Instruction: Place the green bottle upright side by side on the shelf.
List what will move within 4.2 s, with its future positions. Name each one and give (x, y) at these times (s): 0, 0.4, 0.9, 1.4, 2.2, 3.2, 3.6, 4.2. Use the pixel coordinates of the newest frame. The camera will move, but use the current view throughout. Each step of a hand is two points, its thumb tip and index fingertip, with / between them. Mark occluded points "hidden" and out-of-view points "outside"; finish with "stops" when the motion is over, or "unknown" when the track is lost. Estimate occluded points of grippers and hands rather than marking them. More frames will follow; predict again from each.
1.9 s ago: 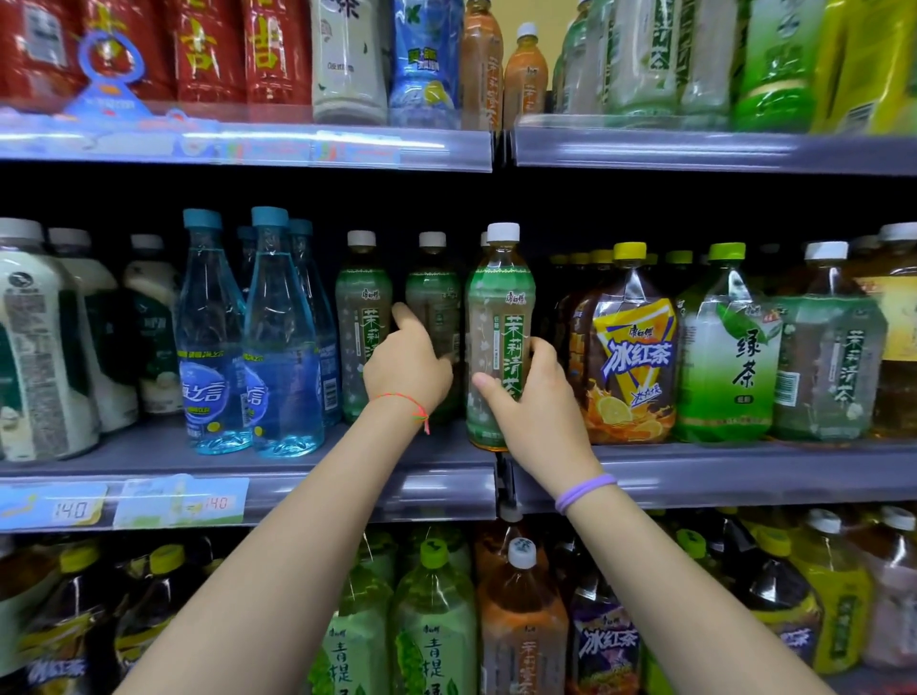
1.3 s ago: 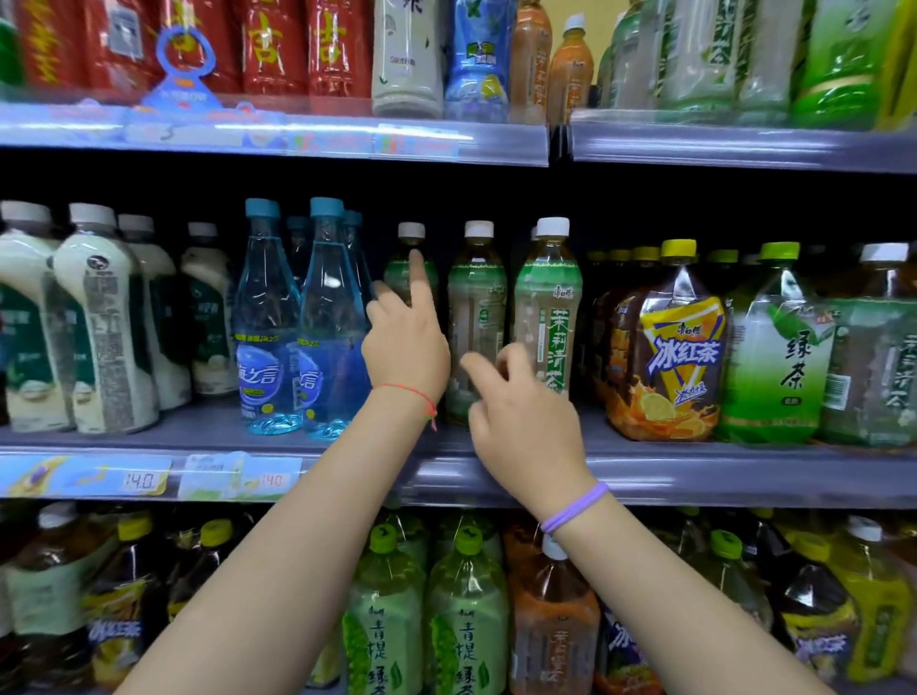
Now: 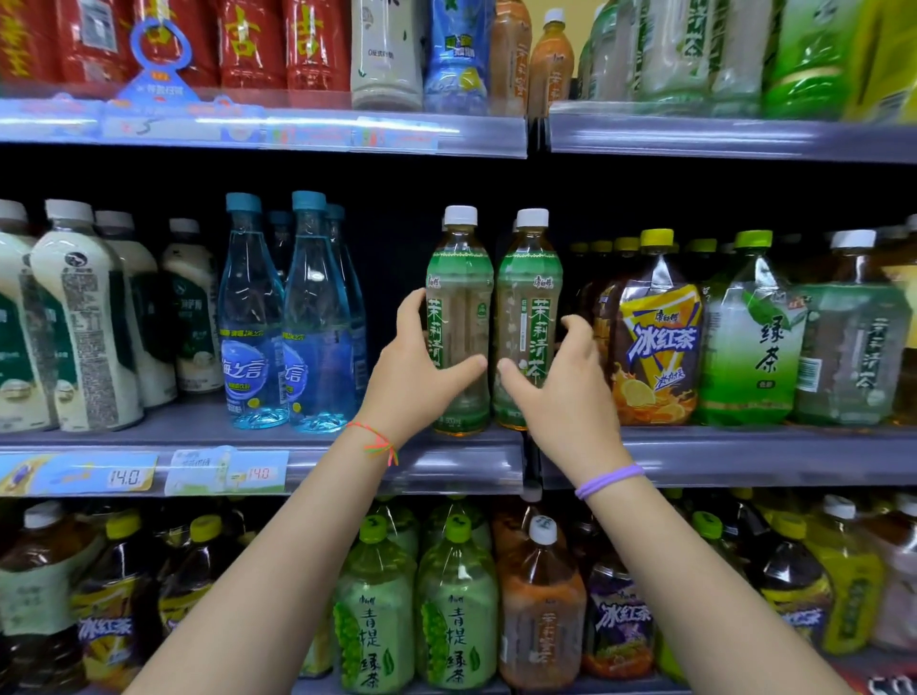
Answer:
green jasmine tea bottle: (527, 321) (542, 319) (553, 322) (550, 303) (521, 325) (508, 313) (516, 321) (528, 324)
green jasmine tea bottle: (458, 322) (449, 319) (452, 322) (424, 322) (434, 324) stops
left hand: (482, 352)/(428, 289) (475, 356)/(425, 310) (408, 295)/(430, 317) (387, 288)/(435, 311) (472, 309)/(406, 300) (535, 381)/(549, 315) (478, 355)/(464, 296) (277, 350)/(221, 310)
right hand: (503, 361)/(561, 319) (523, 376)/(570, 332) (433, 324)/(487, 326) (491, 327)/(529, 273) (501, 354)/(540, 327) (541, 298)/(509, 317) (559, 290)/(543, 287) (293, 369)/(355, 332)

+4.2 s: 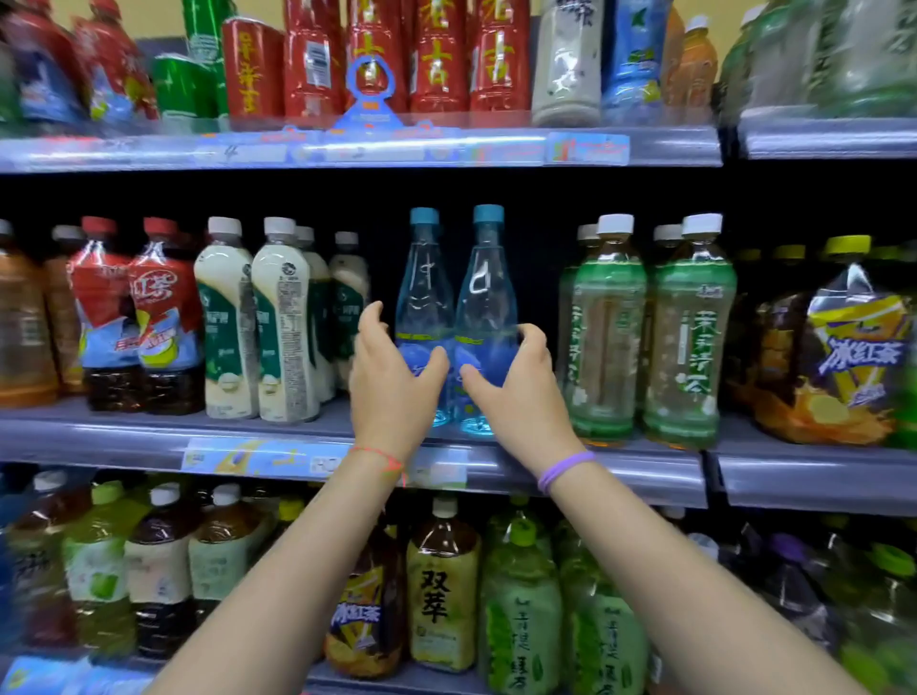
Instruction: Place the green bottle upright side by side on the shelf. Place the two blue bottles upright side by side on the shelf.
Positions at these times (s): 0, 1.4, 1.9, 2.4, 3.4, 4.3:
blue drink bottle: (424, 318) (419, 327) (425, 324) (428, 321) (417, 321) (385, 316)
blue drink bottle: (486, 318) (484, 327) (491, 325) (488, 318) (481, 322) (455, 319)
left hand: (443, 354)/(390, 315) (384, 294)/(391, 310) (409, 296)/(425, 312) (443, 332)/(438, 334) (443, 346)/(400, 301) (235, 365)/(192, 297)
right hand: (461, 372)/(509, 338) (491, 321)/(502, 327) (511, 290)/(502, 315) (450, 322)/(503, 314) (443, 334)/(517, 313) (254, 361)/(308, 343)

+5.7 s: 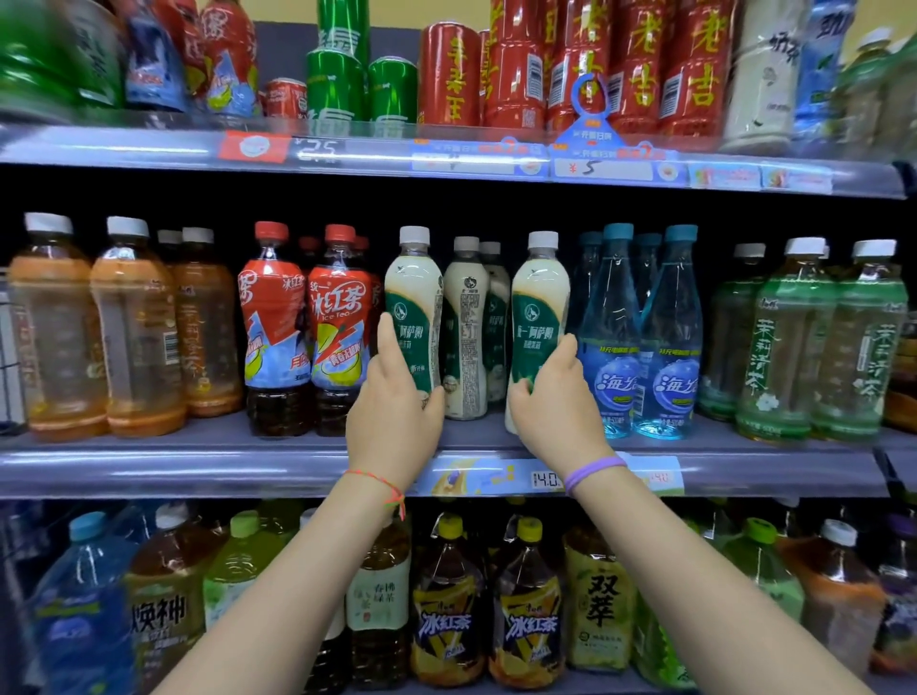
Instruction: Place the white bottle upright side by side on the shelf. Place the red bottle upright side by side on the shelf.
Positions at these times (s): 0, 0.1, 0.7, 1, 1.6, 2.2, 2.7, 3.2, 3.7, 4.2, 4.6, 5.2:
white milk tea bottle with green label: (414, 327) (415, 326) (410, 323) (416, 327) (431, 327) (434, 324) (431, 315) (428, 303) (428, 303) (430, 333) (432, 328) (445, 331)
white milk tea bottle with green label: (539, 331) (544, 332) (543, 332) (543, 332) (542, 331) (530, 318) (439, 387) (423, 411) (459, 396) (529, 300) (509, 329) (511, 336)
white milk tea bottle with green label: (464, 328) (464, 328) (450, 321) (447, 325) hidden hidden hidden hidden hidden hidden hidden (422, 305)
white milk tea bottle with green label: (496, 322) (496, 322) (496, 322) (496, 322) (496, 322) (496, 322) (496, 322) (487, 322) (503, 329) (484, 289) stops
left hand: (438, 384)/(381, 312) (439, 386)/(385, 317) (432, 389)/(381, 336) (439, 388)/(388, 331) (454, 386)/(403, 323) (446, 357)/(442, 329) (472, 331)/(454, 341) (449, 362)/(428, 374) (491, 348)/(478, 350) (449, 311)/(432, 281) (451, 397)/(401, 320) (458, 387)/(422, 330)
right hand: (527, 385)/(563, 343) (528, 375)/(545, 319) (460, 391)/(464, 355) (467, 391)/(462, 351) (526, 345)/(522, 306) (510, 338)/(532, 349) (519, 327)/(501, 355) (470, 352)/(495, 345) (502, 316)/(510, 327) (502, 338)/(503, 326) (488, 361)/(490, 355) (518, 344)/(549, 318)

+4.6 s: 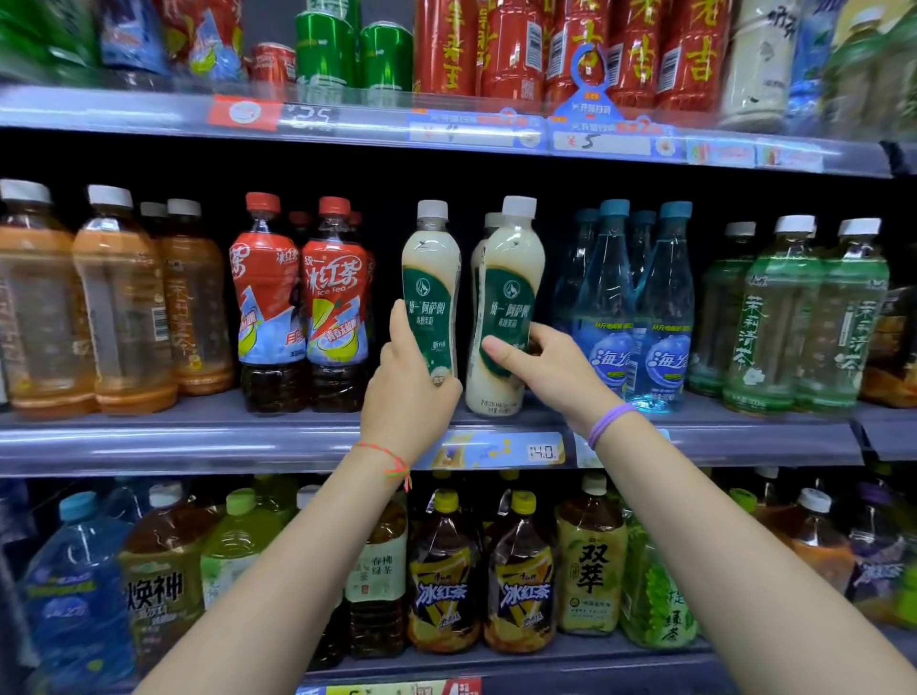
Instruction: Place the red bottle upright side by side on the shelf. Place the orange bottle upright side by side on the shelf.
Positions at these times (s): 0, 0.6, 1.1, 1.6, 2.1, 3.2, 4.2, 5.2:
white milk tea bottle with green label: (430, 304) (443, 308) (451, 309) stops
red iced tea bottle: (268, 304) (268, 304) (271, 304) (238, 295) (280, 307) (270, 302) (287, 305) (287, 305)
orange tea bottle: (37, 301) (37, 301) (37, 301) (37, 301) (37, 301) (37, 301) (46, 285) (74, 302)
orange tea bottle: (123, 301) (123, 301) (123, 301) (123, 301) (123, 301) (123, 301) (135, 299) (184, 305)
left hand: (449, 373)/(399, 296) (456, 362)/(420, 306) (292, 343)/(244, 307) (262, 326)/(233, 298) (234, 259)/(282, 284) (280, 292)/(269, 282) (88, 342)/(29, 277) (92, 347)/(5, 271)
right hand: (486, 337)/(488, 331) (516, 320)/(547, 295) (338, 358)/(355, 322) (320, 323)/(367, 328) (373, 268)/(343, 295) (383, 267)/(342, 294) (141, 350)/(157, 316) (134, 333)/(178, 306)

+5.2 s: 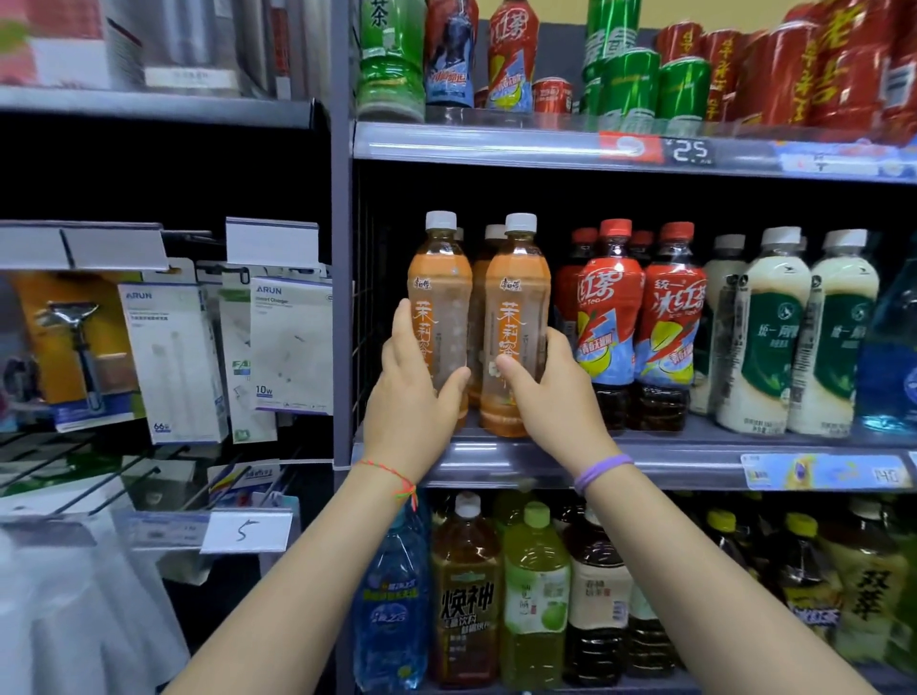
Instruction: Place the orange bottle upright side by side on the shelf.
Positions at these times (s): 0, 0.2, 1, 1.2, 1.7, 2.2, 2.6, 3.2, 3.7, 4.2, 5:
orange tea bottle: (440, 322) (442, 324) (382, 365) (369, 390) (372, 413) (391, 391) (388, 318) (378, 312) (376, 318) (386, 307) (386, 307)
orange tea bottle: (516, 325) (520, 326) (468, 303) (434, 317) (418, 287) (380, 278) hidden hidden hidden hidden hidden
orange tea bottle: (498, 309) (498, 309) (498, 309) (498, 309) (498, 309) (498, 309) (498, 309) (498, 309) (498, 309) (492, 316) (454, 356)
left hand: (468, 365)/(403, 294) (469, 364)/(404, 302) (422, 367)/(395, 358) (416, 386)/(385, 380) (419, 404)/(391, 399) (446, 385)/(408, 391) (445, 321)/(406, 320) (423, 321)/(346, 245) (405, 337)/(367, 264) (435, 359)/(446, 309) (465, 292)/(457, 306)
right hand: (502, 353)/(523, 327) (504, 354)/(525, 328) (452, 329)/(483, 307) (414, 345)/(450, 319) (410, 353)/(412, 344) (409, 364)/(408, 380) (441, 355)/(413, 352) (400, 373)/(396, 359) (398, 373)/(396, 354) (468, 333)/(514, 298) (433, 361)/(446, 367)

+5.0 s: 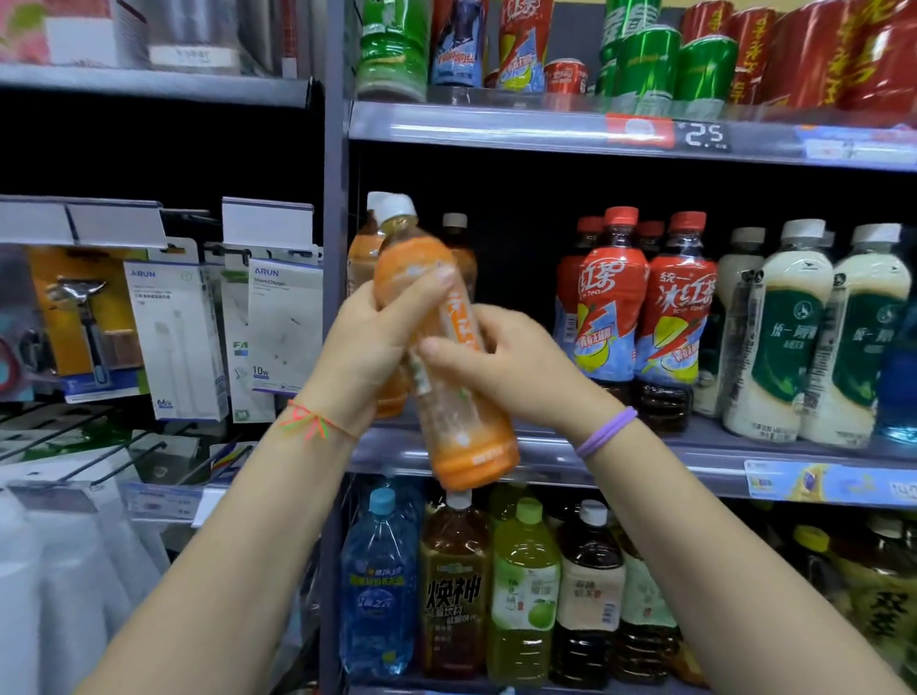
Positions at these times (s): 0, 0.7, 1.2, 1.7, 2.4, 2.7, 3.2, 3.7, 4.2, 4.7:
orange tea bottle: (367, 279) (367, 279) (367, 279) (367, 279) (380, 302) (378, 301) (384, 301) (384, 300) (361, 308) (361, 308)
orange tea bottle: (441, 344) (378, 436) (411, 429) (470, 276) (459, 287) (446, 302) (451, 309) (449, 308) (427, 311) (427, 311)
orange tea bottle: (458, 272) (453, 301) (462, 305) (453, 299) (442, 292) stops
left hand: (451, 277)/(448, 292) (430, 373)/(379, 347) (457, 363)/(411, 329) (476, 226)/(443, 190) (401, 344)/(365, 265) (401, 342)/(359, 268) (396, 345)/(359, 278) (378, 353)/(350, 289) (605, 336)/(551, 283) (627, 344)/(565, 284)
right hand: (417, 347)/(433, 355) (422, 323)/(455, 311) (458, 300)/(483, 296) (453, 326)/(467, 317) (437, 316)/(463, 318) (418, 335)/(448, 333) (499, 274)/(466, 303) (479, 284)/(448, 300) (726, 263)/(719, 255) (683, 292)/(628, 312)

